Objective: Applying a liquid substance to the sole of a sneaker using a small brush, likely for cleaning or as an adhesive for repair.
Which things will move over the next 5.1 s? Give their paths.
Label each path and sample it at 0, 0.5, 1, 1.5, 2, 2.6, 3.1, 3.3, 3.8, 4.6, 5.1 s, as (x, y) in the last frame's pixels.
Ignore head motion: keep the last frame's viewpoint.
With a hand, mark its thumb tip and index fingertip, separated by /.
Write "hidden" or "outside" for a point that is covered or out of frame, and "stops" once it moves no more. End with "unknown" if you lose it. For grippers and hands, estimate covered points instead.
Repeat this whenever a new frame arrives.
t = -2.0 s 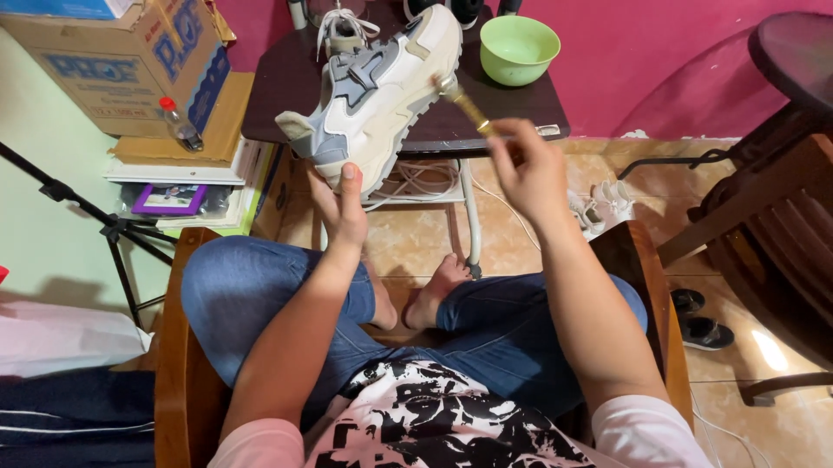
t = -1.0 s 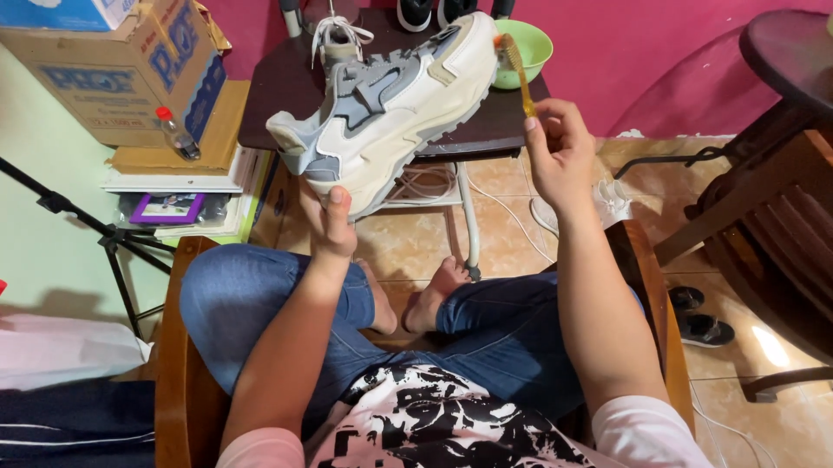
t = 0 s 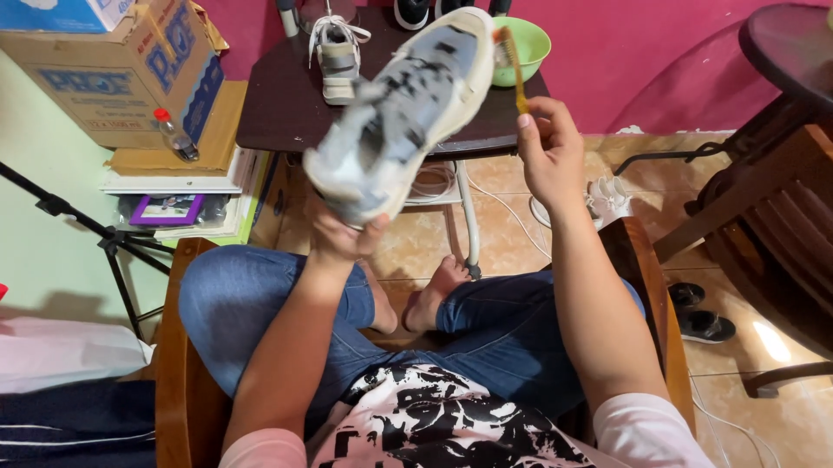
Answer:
white and grey unlaced sneaker: (401, 117) (481, 149) (485, 160) (495, 153) (486, 165) (437, 199) (411, 186) stops
yellow toothbrush: (517, 73) (570, 42) (597, 52) (578, 54) (562, 64) (468, 118) (478, 99) (421, 165) (452, 130) (428, 183) (453, 142)
left hand: (389, 223)/(318, 168) (406, 225)/(423, 218) (419, 212)/(452, 219) (434, 220)/(463, 219) (452, 252)/(453, 211) (418, 226)/(409, 163) (373, 197)/(369, 203) (372, 194)/(374, 158) (397, 194)/(381, 150) (389, 181)/(381, 149) (388, 184)/(380, 152)
right hand: (525, 117)/(523, 104) (557, 114)/(548, 98) (580, 138)/(545, 98) (530, 138)/(527, 99) (502, 157)/(515, 108) (444, 200)/(455, 132) (497, 132)/(489, 123) (447, 177)/(445, 172) (478, 149)/(473, 141) (459, 189)/(456, 184) (476, 158)/(471, 151)

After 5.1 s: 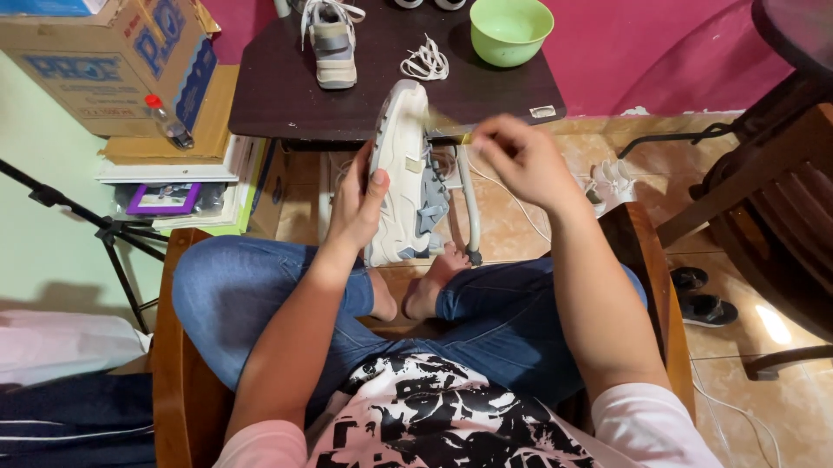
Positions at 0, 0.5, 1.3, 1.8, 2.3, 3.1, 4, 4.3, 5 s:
yellow toothbrush: (449, 127) (486, 75) (429, 173) (424, 156) (422, 146) (423, 196) (416, 208) stops
left hand: (381, 172)/(373, 139) (389, 180)/(373, 138) (368, 161)/(373, 145) (360, 156)/(370, 152) (356, 151)/(370, 153) (367, 159)/(377, 154) (351, 148)/(358, 130) stops
right hand: (473, 144)/(467, 136) (510, 109)/(498, 112) (463, 178)/(460, 182) (454, 167)/(451, 168) (456, 159)/(457, 158) (458, 193)/(459, 195) (447, 203)/(451, 202) stops

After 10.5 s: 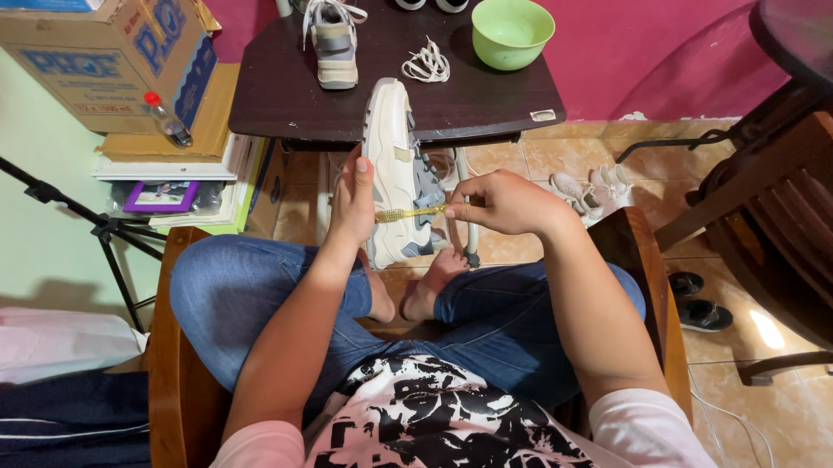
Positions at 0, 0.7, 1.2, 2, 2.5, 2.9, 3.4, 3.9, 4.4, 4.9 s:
white and grey unlaced sneaker: (400, 174) (404, 175) (407, 179) (410, 178) (421, 180) (420, 181) (421, 184) (422, 185) (420, 184) (421, 206)
yellow toothbrush: (418, 212) (420, 211) (437, 162) (447, 133) (460, 113) (459, 117) (460, 123) (460, 124) (460, 121) (473, 134)
left hand: (359, 157)/(366, 139) (363, 158)/(371, 138) (368, 164)/(379, 141) (394, 187)/(378, 139) (417, 211)/(389, 142) (418, 213)/(389, 142) (416, 215)/(392, 145) (415, 215)/(393, 145) (406, 210)/(393, 148) (388, 200)/(407, 166)
right hand: (443, 211)/(456, 214) (448, 210)/(457, 211) (473, 172)/(474, 174) (475, 155)/(475, 165) (474, 142)/(459, 121) (467, 145)/(457, 123) (467, 157)/(464, 130) (465, 155)/(461, 130) (469, 146)/(462, 128) (462, 161)/(468, 132)

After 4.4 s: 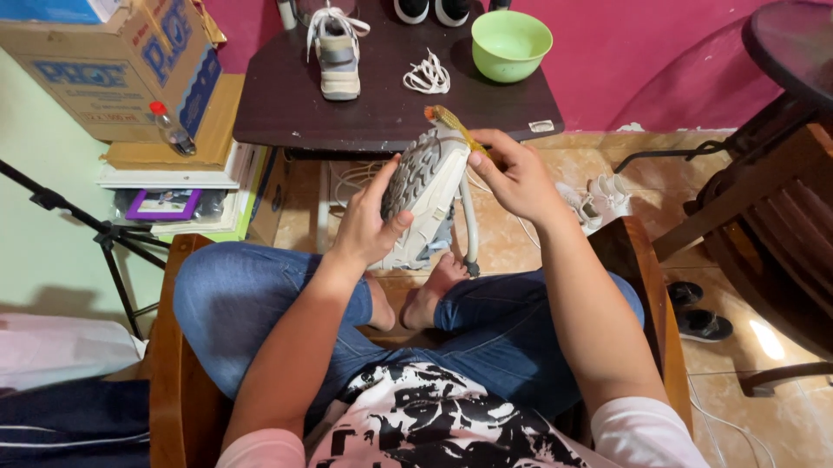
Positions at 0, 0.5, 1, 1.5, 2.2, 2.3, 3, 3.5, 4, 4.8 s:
white and grey unlaced sneaker: (422, 192) (423, 214) (419, 223) (419, 222) (405, 182) stops
yellow toothbrush: (461, 131) (474, 144) (483, 145) (481, 145) (438, 134) (432, 150) (426, 171) (434, 154) (450, 129) (442, 141)
left hand: (408, 218)/(395, 158) (390, 208)/(409, 175) (382, 182)/(420, 169) (387, 179)/(408, 172) (362, 175)/(370, 148) (365, 176)/(367, 149) (379, 187)/(370, 148) (378, 185)/(370, 144) (386, 189)/(373, 146) (389, 194)/(372, 145)
right hand: (470, 156)/(462, 138) (462, 171)/(468, 142) (469, 167)/(470, 148) (466, 165)/(469, 147) (466, 157)/(448, 150) (464, 160)/(451, 164) (454, 176)/(449, 183) (464, 168)/(460, 172) (477, 147)/(473, 162) (466, 158)/(462, 176)

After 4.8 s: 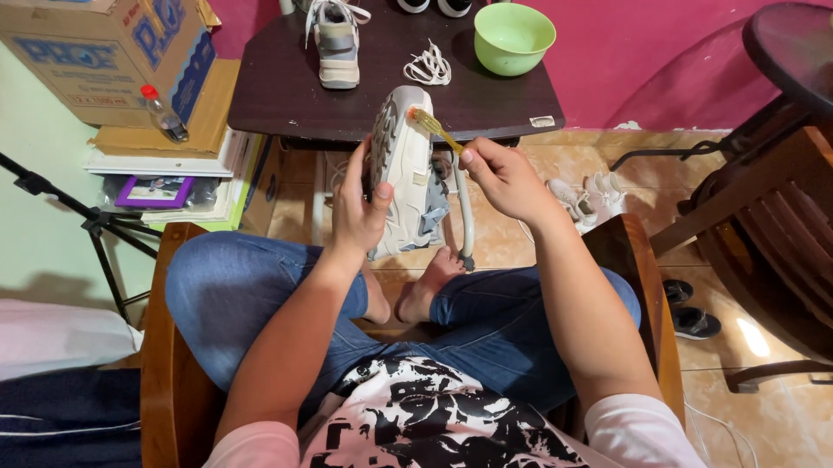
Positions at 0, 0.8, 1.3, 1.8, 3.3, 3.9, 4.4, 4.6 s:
white and grey unlaced sneaker: (406, 173) (404, 169) (395, 163) (379, 138) (365, 131) stops
yellow toothbrush: (444, 134) (443, 136) (430, 151) (428, 157) stops
left hand: (390, 187)/(372, 136) (402, 191)/(368, 133) (401, 185)/(358, 128) (411, 182)/(333, 121) (405, 177)/(316, 123) stops
right hand: (467, 152)/(463, 170) (465, 153)/(462, 170) (452, 161)/(452, 179) (450, 168)/(452, 185) (449, 175)/(450, 190) stops

